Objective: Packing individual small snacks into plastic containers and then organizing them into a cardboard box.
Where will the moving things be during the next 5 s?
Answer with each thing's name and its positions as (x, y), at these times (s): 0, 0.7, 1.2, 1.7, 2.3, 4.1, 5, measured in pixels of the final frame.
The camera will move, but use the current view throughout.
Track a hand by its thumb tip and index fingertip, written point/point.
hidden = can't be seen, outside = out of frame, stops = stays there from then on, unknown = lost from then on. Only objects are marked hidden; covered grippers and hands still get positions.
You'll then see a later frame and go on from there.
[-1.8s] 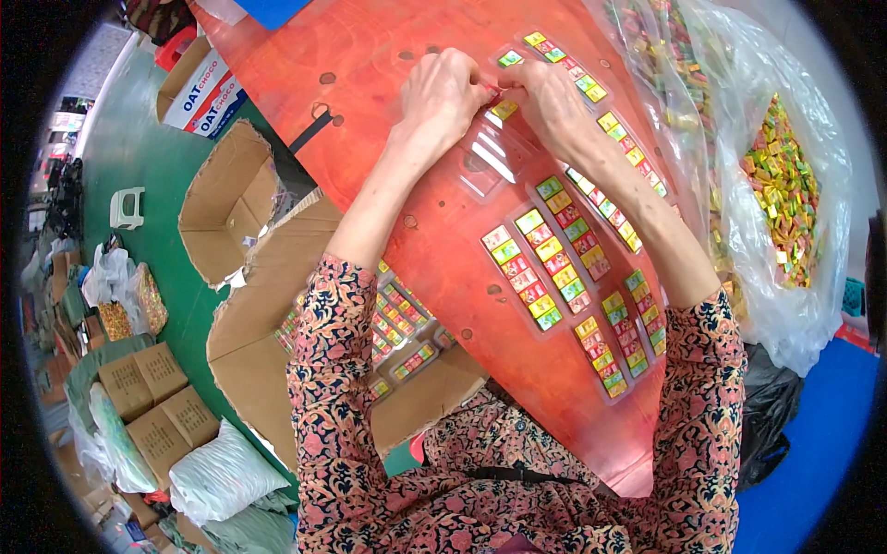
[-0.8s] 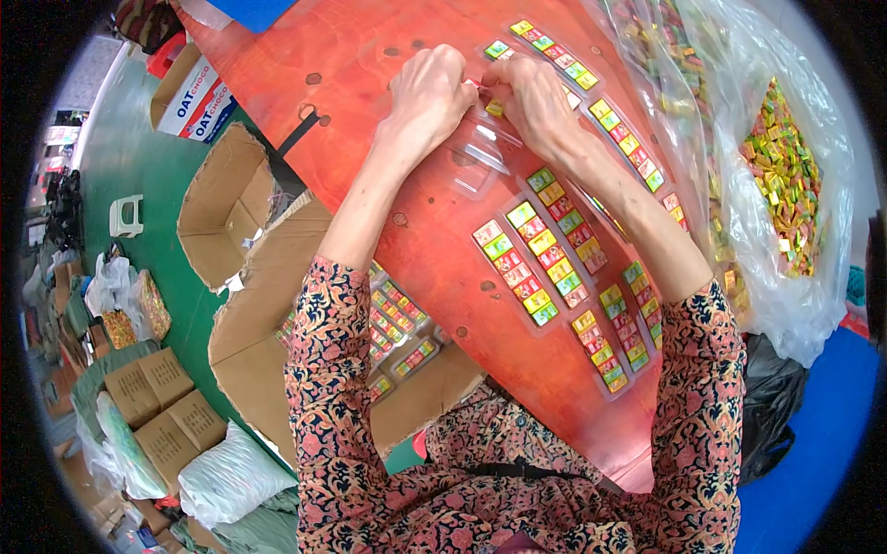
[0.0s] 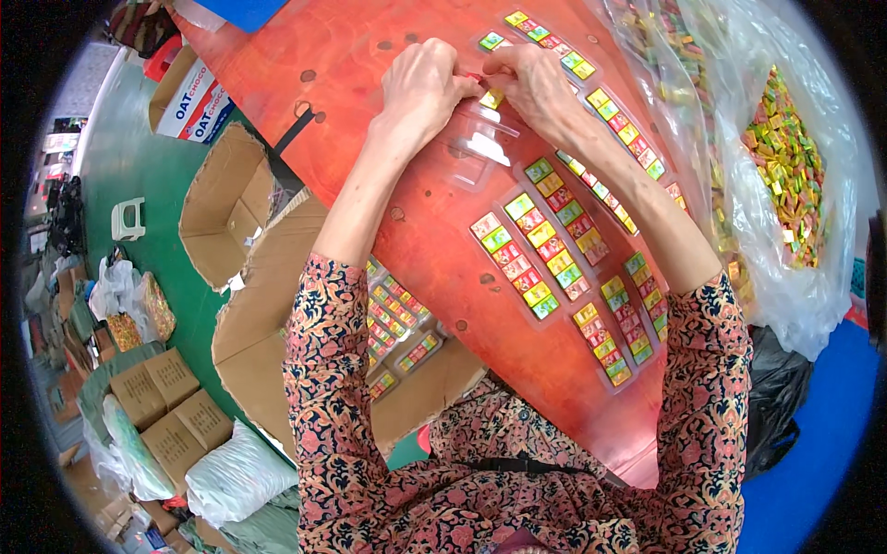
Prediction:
left hand: (468, 83)/(449, 78) (462, 70)/(449, 68) (470, 81)/(457, 77) (471, 78)/(453, 80) (460, 74)/(450, 71) (450, 55)/(459, 59) (461, 68)/(467, 71)
right hand: (496, 75)/(492, 68) (489, 58)/(490, 52) (482, 68)/(480, 63) (500, 72)/(498, 65) (509, 92)/(509, 84) (500, 83)/(491, 53) (503, 88)/(500, 73)

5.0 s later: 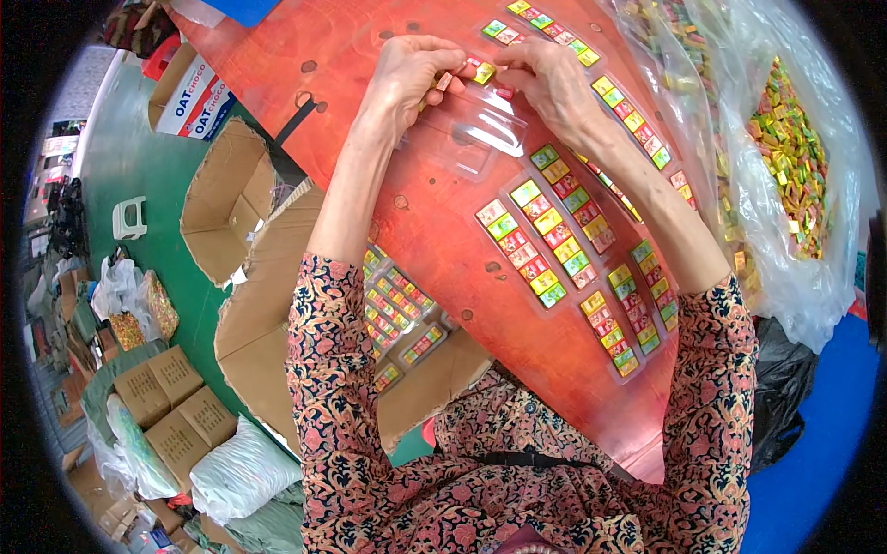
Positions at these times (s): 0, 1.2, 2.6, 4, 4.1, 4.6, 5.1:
clear plastic snack tray: (482, 76) (484, 76) (490, 80) (500, 89) stops
handful of wrapped candies: (435, 87) (423, 84) hidden (437, 103) (449, 111) (502, 156) (494, 239)
left hand: (460, 55)/(466, 59) (450, 34)/(460, 38) (466, 59)/(452, 56) (429, 41)/(482, 67) (429, 54)/(489, 71) (500, 99)/(555, 100) (477, 206)/(502, 194)
right hand: (503, 76)/(499, 60) (469, 48)/(468, 41) (503, 65)/(499, 54) (551, 87)/(549, 77) (549, 96)/(549, 82) (545, 203)/(552, 185) (598, 216)/(598, 201)

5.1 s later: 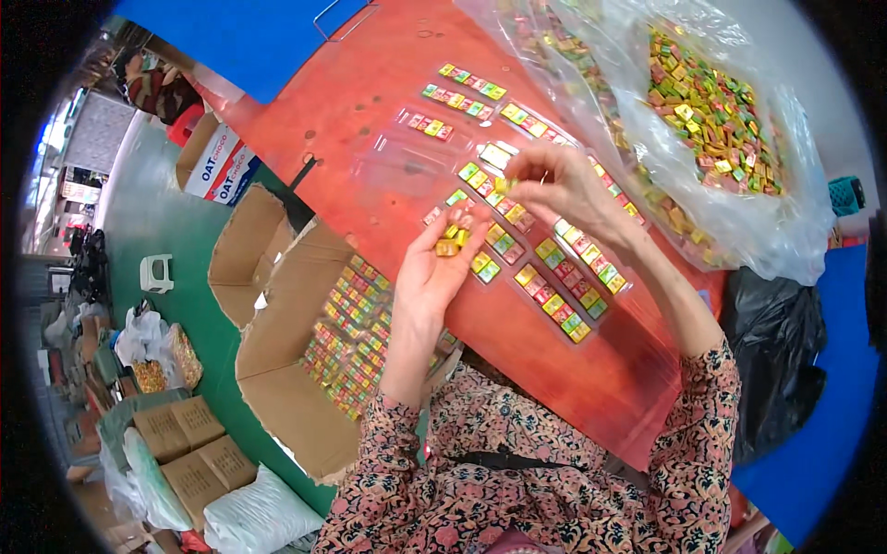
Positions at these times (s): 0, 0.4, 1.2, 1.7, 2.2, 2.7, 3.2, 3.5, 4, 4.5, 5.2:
handful of wrapped candies: (453, 237) (400, 247) (402, 250) (381, 262) (388, 263) (401, 261) hidden hidden hidden hidden hidden
yellow wrapped candy: (504, 184) (459, 134) (455, 136) (455, 136) (455, 136) (455, 136) (455, 136) hidden hidden hidden hidden
left hand: (436, 212)/(455, 202) (384, 227)/(400, 217) (386, 229)/(403, 216) (373, 232)/(382, 230) (379, 230)/(388, 228) (390, 232)/(400, 227) (398, 172)/(404, 176) (432, 127)/(427, 123) (440, 133)/(435, 129) stops
right hand: (512, 193)/(513, 184) (467, 135)/(469, 125) (480, 130)/(471, 123) (701, 128)/(697, 117) (740, 173)/(749, 159) (744, 162)/(744, 148) (733, 126)/(732, 119) (487, 118)/(483, 106) (469, 132)/(464, 127) (469, 133)/(460, 129) (459, 136)/(457, 128)

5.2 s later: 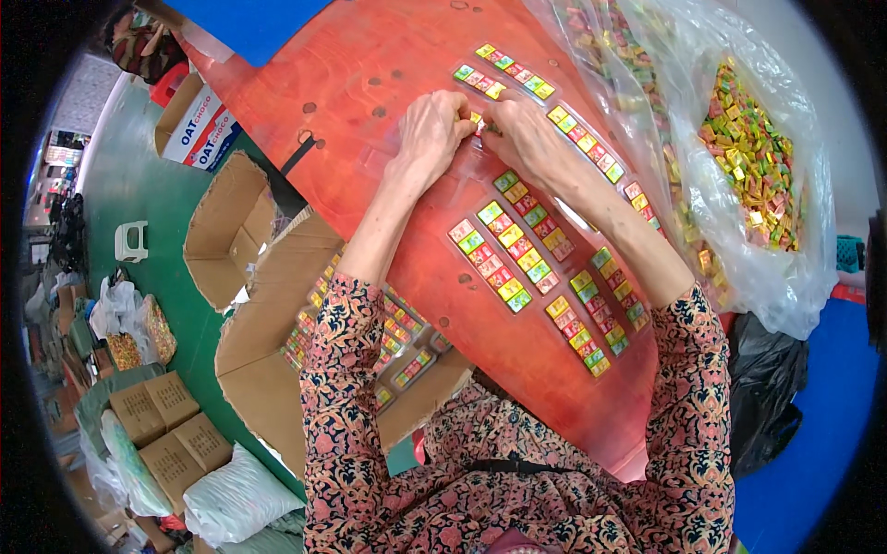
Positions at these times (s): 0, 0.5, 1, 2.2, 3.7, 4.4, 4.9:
handful of wrapped candies: hidden hidden hidden (379, 126) hidden hidden (396, 109)
green wrapped candy: hidden hidden hidden (470, 94) hidden hidden (452, 79)
left hand: (470, 124)/(461, 118) (467, 121)/(460, 115) (473, 123)/(462, 114) (368, 96)/(393, 98) (407, 84)/(412, 85) (428, 96)/(421, 94) (417, 83)/(419, 86)
right hand: (491, 133)/(490, 122) (485, 128)/(482, 118) (512, 132)/(509, 123) (478, 89)/(480, 84) (448, 86)/(452, 79) (443, 93)/(451, 85) (443, 76)/(440, 77)

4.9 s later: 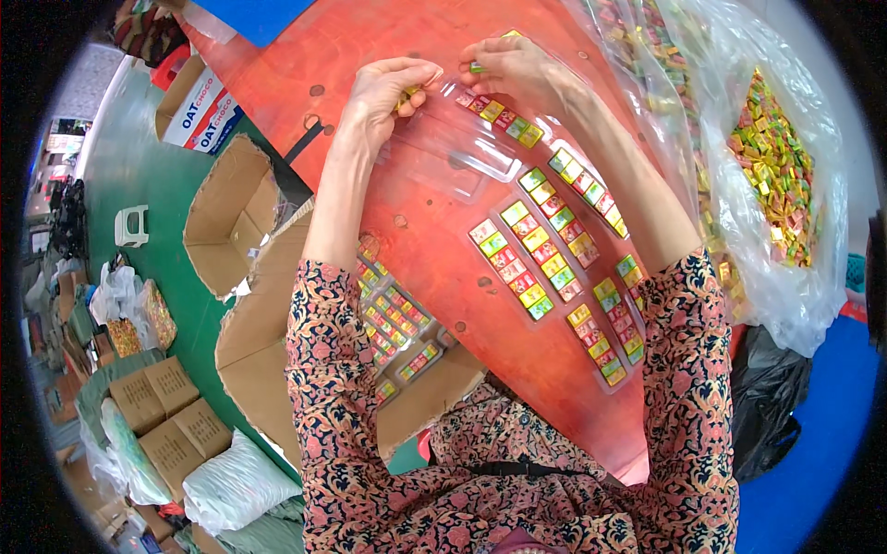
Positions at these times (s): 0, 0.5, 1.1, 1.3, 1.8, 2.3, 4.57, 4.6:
handful of wrapped candies: (406, 96) (394, 106) (394, 111) (393, 111) (398, 122) (374, 148) hidden hidden
green wrapped candy: (475, 66) (458, 76) (450, 92) stops
red wrapped candy: hidden hidden hidden hidden (441, 99) (470, 140) stops
left hand: (430, 68)/(432, 71) (415, 71)/(418, 75) (417, 74)/(422, 77) (416, 75)/(422, 78) (406, 89)/(411, 88) (362, 134)/(386, 120) (770, 133)/(759, 132) (767, 131)/(758, 131)
right hand: (460, 62)/(455, 63) (461, 75)/(462, 63) (458, 84)/(460, 77) (461, 81)/(459, 74) (444, 91)/(446, 83) (480, 128)/(483, 124) (782, 131)/(773, 137) (780, 131)/(772, 135)

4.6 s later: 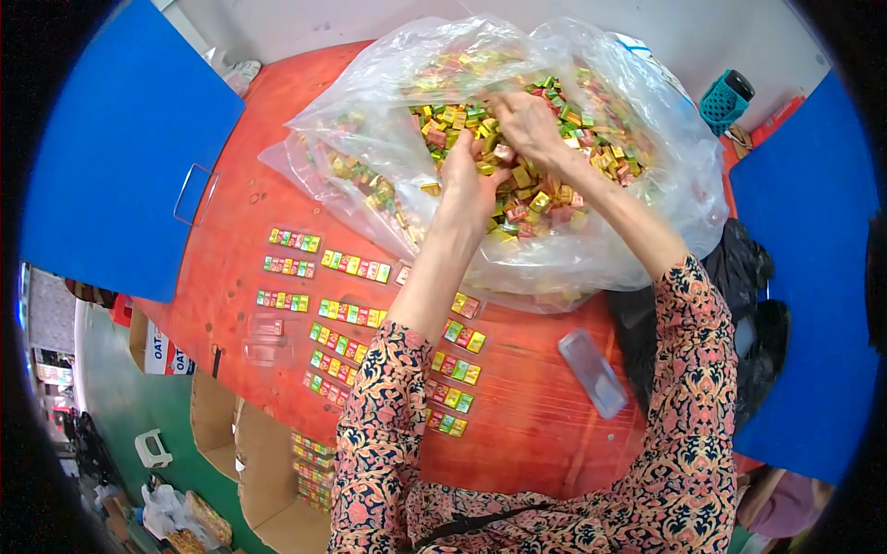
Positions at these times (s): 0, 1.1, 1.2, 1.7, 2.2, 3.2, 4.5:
handful of wrapped candies: hidden (476, 164) (472, 164) (464, 161) (471, 177) (345, 412) (309, 409)
red wrapped candy: hidden hidden hidden hidden (493, 120) (399, 281) (269, 341)
left hand: (470, 123)/(480, 125) (456, 139)/(472, 130) (454, 137)/(472, 128) (445, 134)/(467, 123) (442, 147)/(466, 134) (313, 398)/(325, 385) (283, 397)/(293, 383)
right hand: (492, 103)/(499, 111) (524, 98)/(528, 91) (508, 108)/(512, 105) (463, 139)/(463, 129) (500, 99)/(480, 99) (401, 268)/(396, 259) (285, 393)/(286, 387)

